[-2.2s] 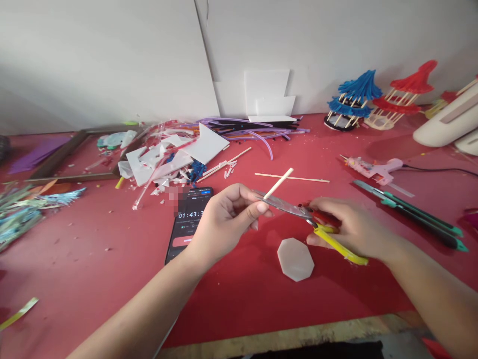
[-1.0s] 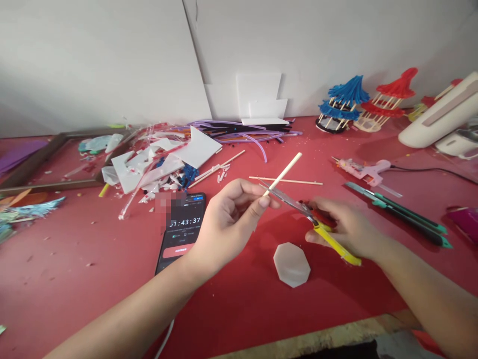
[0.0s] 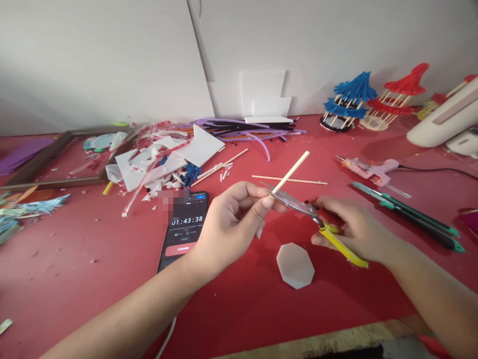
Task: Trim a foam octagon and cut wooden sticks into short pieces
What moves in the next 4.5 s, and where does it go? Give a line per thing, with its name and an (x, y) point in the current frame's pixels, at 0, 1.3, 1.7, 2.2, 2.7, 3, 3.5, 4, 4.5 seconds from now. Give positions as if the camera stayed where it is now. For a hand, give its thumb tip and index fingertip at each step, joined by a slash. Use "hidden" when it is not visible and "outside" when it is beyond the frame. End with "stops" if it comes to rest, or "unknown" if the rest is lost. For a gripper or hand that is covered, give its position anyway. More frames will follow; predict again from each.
scissors with yellow and red handles: (317, 218) (317, 219) (320, 220) (321, 219) (320, 218) (319, 219) (320, 221) (339, 195) (332, 202)
long wooden stick: (274, 191) (274, 191) (279, 192) (277, 192) (278, 191) (278, 192) (278, 193) (298, 160) (290, 171)
left hand: (276, 199)/(267, 205) (276, 196)/(268, 204) (278, 202)/(274, 204) (277, 201)/(276, 200) (278, 200)/(273, 205) (279, 202)/(271, 209) (283, 200)/(276, 205) (209, 200)/(193, 163) (208, 211)/(201, 180)
right hand: (308, 238)/(305, 214) (307, 234)/(304, 213) (311, 239)/(309, 217) (312, 237)/(311, 215) (310, 238)/(309, 213) (309, 239)/(311, 220) (306, 238)/(312, 224) (322, 210)/(330, 208) (316, 216)/(331, 214)

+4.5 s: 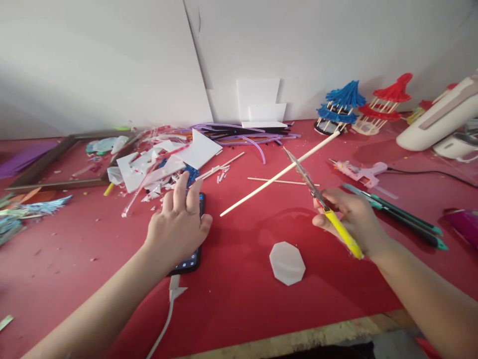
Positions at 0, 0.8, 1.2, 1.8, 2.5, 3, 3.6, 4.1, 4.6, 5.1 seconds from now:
scissors with yellow and red handles: (322, 202) (308, 211) (310, 216) (309, 218) (304, 214) (306, 215) (306, 214) (305, 213) stops
long wooden stick: (282, 174) (270, 182) (284, 197) (280, 195) (278, 194) (281, 199) (283, 198) (282, 197) (280, 192) (281, 196)
left hand: (205, 212)/(198, 182) (269, 187)/(270, 187) (282, 202)/(281, 205) (282, 202)/(275, 207) (276, 200)/(275, 205) (279, 204)/(280, 207) (273, 204)/(284, 207) (270, 203)/(279, 209) (278, 202)/(278, 204) (268, 204)/(276, 207)
right hand: (306, 216)/(321, 214) (294, 223)/(300, 206) (293, 229)/(304, 212) (293, 218)/(303, 218) (287, 219)/(297, 206) (287, 222)/(300, 205) (289, 221)/(299, 201) (289, 219)/(298, 204) (284, 222)/(302, 211) (288, 222)/(299, 205)

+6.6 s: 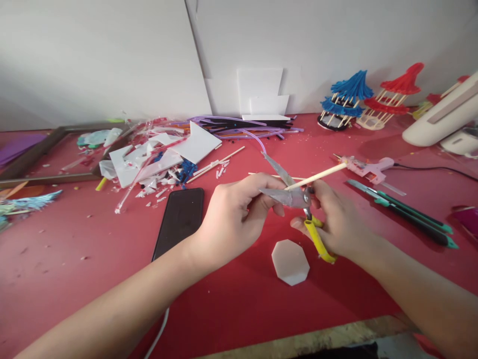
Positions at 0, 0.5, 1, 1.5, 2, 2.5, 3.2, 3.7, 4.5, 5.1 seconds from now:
scissors with yellow and red handles: (308, 209) (307, 211) (305, 209) (303, 211) (305, 214) (302, 210) (306, 217) (308, 217) (305, 180) (306, 176)
long wooden stick: (286, 188) (284, 190) (281, 192) (277, 193) (280, 198) (278, 188) (283, 199) (282, 197) (255, 193) (261, 203)
left hand: (267, 197)/(286, 200) (268, 198)/(284, 207) (258, 200)/(283, 206) (256, 204)/(278, 212) (252, 210)/(276, 221) (268, 197)/(283, 199) (255, 208)/(279, 226) (282, 195)/(278, 225) (261, 196)/(262, 197) (267, 208)/(267, 207)
right hand: (290, 217)/(307, 204) (291, 216)/(310, 207) (291, 215)/(308, 204) (291, 214)/(305, 206) (292, 216)/(308, 209) (288, 217)/(307, 213) (290, 219)/(304, 210) (292, 221)/(302, 206) (307, 187)/(311, 182) (285, 207)/(275, 205)

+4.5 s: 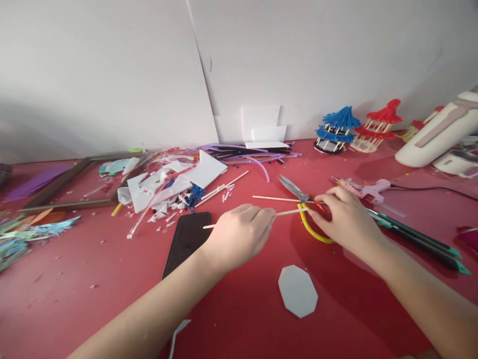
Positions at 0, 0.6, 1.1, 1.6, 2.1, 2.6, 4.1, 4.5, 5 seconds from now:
long wooden stick: (261, 216) (267, 226) (268, 229) (267, 227) (267, 221) (265, 223) (249, 221) (249, 233) (268, 247)
short wooden stick piece: hidden hidden hidden hidden hidden hidden (291, 233) (295, 215) (288, 224)
left hand: (267, 220)/(269, 220) (273, 231)/(274, 230) (273, 233)/(273, 236) (272, 232)/(272, 234) (276, 225)/(276, 223) (271, 226)/(277, 226) (277, 228)/(281, 226) (277, 203)/(278, 205) (287, 217)/(280, 213)
right hand: (311, 209)/(315, 204) (291, 230)/(281, 228) (293, 234)/(288, 237) (294, 233)/(285, 234) (304, 224)/(295, 224) (309, 226)/(294, 229) (295, 234)/(291, 239) (294, 230)/(290, 221) (289, 238)/(294, 236)

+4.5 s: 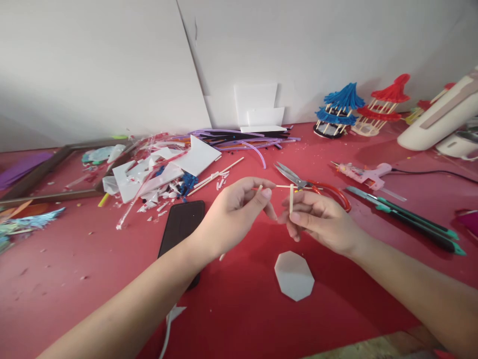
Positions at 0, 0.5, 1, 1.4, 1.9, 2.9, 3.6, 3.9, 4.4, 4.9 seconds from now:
scissors with yellow and red handles: (306, 185) (306, 185) (306, 185) (306, 185) (306, 185) (306, 185) (306, 185) (306, 185) (307, 187) (347, 201)
long wooden stick: (242, 221) (262, 235) (252, 224) (248, 257) (256, 208) (278, 207) (275, 209) (276, 206) (278, 208) (279, 209)
short wooden stick piece: (291, 201) (284, 211) (281, 212) (282, 228) (296, 204) (275, 220) stops
left hand: (272, 189)/(274, 192) (282, 203)/(276, 199) (273, 189)/(269, 189) (298, 229)/(280, 213) (272, 202)/(285, 188) (273, 219)/(282, 221) (273, 221)/(277, 223) (276, 222)/(278, 225) stops
right hand: (290, 217)/(286, 208) (285, 225)/(290, 223) (291, 211)/(290, 209) (290, 223)/(284, 214) (298, 206)/(295, 202) (277, 223)/(276, 226) (277, 223)/(275, 229) (289, 223)/(281, 226) (318, 205)/(322, 197) (349, 212)/(356, 193)

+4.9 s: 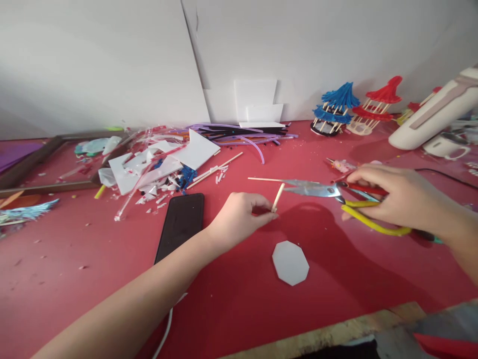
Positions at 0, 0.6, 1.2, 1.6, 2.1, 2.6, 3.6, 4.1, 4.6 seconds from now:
scissors with yellow and red handles: (340, 193) (327, 210) (325, 209) (324, 209) (334, 214) (334, 215) (320, 208) stops
short wooden stick piece: (273, 211) hidden hidden hidden (273, 231) (274, 234) hidden hidden hidden
left hand: (275, 215)/(275, 218) (274, 216)/(273, 220) (277, 217)/(277, 219) (276, 216)/(276, 217) (289, 227)/(280, 229) (287, 230)/(282, 231) (268, 217)/(273, 213) (269, 218)/(271, 215) (266, 218)/(270, 217)
right hand: (341, 205)/(348, 188) (329, 225)/(335, 202) (330, 225)/(335, 202) (329, 217)/(335, 204) (339, 233)/(343, 219) (341, 231)/(346, 221) (327, 216)/(333, 201) (324, 222)/(330, 202) (322, 226)/(330, 204)

